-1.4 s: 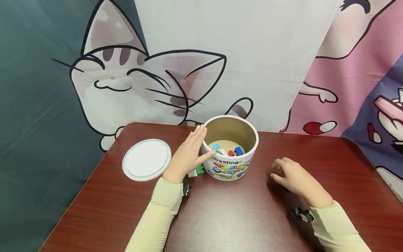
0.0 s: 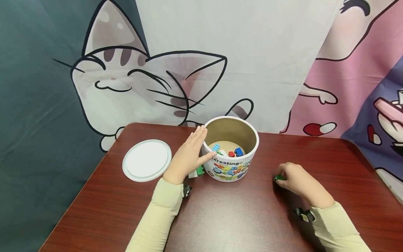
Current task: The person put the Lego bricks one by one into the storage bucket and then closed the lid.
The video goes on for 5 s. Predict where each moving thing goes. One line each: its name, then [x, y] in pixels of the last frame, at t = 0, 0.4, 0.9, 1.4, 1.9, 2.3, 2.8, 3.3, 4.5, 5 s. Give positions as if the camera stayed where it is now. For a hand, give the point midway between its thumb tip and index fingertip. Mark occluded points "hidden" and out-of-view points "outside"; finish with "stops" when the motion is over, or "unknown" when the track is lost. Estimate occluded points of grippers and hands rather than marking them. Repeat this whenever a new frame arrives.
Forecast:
green Lego brick: [279, 178] [274, 170] [268, 155] [263, 145] [250, 132] [240, 128] [231, 137] [226, 150] stops
right hand: [278, 181] [272, 172] [268, 158] [263, 147] [251, 134] [239, 129] [234, 128] [243, 125] [252, 133] [253, 133]

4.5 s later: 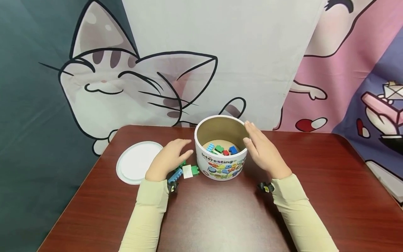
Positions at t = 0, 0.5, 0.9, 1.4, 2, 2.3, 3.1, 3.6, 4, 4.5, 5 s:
green Lego brick: [183, 164] [183, 164] [183, 161] [183, 161] [185, 156] [187, 150] [191, 134] [200, 135] [203, 137] [213, 132] [221, 133]
left hand: [190, 147] [186, 158] [185, 161] [185, 162] [187, 156] [189, 149] [190, 133] [199, 135] [203, 136] [214, 132] [223, 131]

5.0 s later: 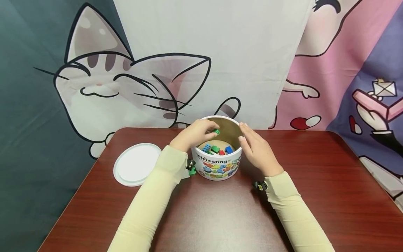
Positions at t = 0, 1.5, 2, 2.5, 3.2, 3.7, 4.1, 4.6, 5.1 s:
green Lego brick: [217, 132] [225, 143] stops
green Lego brick: hidden [171, 169] [171, 169] [171, 169] [171, 167] [173, 168] [174, 167] [173, 159] [175, 144]
left hand: [218, 131] [173, 155] [171, 159] [171, 161] [171, 167] [170, 169] [170, 169] [171, 160] [174, 145]

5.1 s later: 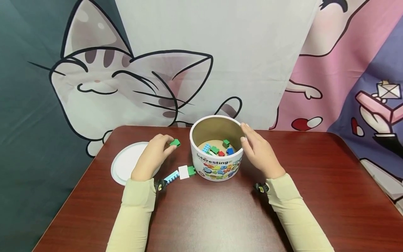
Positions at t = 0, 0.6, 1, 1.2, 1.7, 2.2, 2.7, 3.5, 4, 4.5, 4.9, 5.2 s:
green Lego brick: [175, 143] [182, 133] [192, 133] [195, 134] [205, 131] [217, 136] [216, 150] stops
left hand: [174, 144] [179, 134] [190, 135] [192, 136] [204, 133] [216, 135] [208, 131] [184, 153] [176, 170] [175, 176] [175, 176] [177, 170]

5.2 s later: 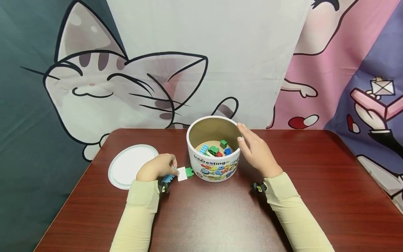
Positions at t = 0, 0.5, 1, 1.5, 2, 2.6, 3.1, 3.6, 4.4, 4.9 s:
long light blue Lego brick: [169, 178] [174, 166] [177, 155] [177, 141] [177, 133] [189, 135] [191, 138] hidden hidden hidden
left hand: [174, 172] [178, 160] [180, 150] [178, 134] [176, 128] [186, 132] [190, 135] [185, 133] [183, 158] [182, 169]

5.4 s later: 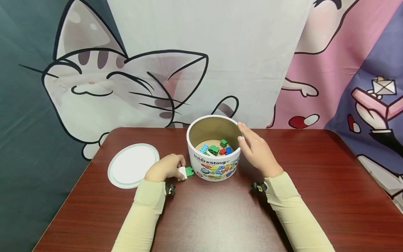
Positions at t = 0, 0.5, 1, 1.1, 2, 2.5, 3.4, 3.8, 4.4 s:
white square Lego brick: [183, 172] [183, 172] [183, 172] [183, 172] [182, 168] [182, 162] [183, 147] [187, 141] [208, 132]
left hand: [182, 175] [180, 176] [180, 174] [180, 174] [179, 171] [180, 164] [182, 148] [187, 142] [208, 133]

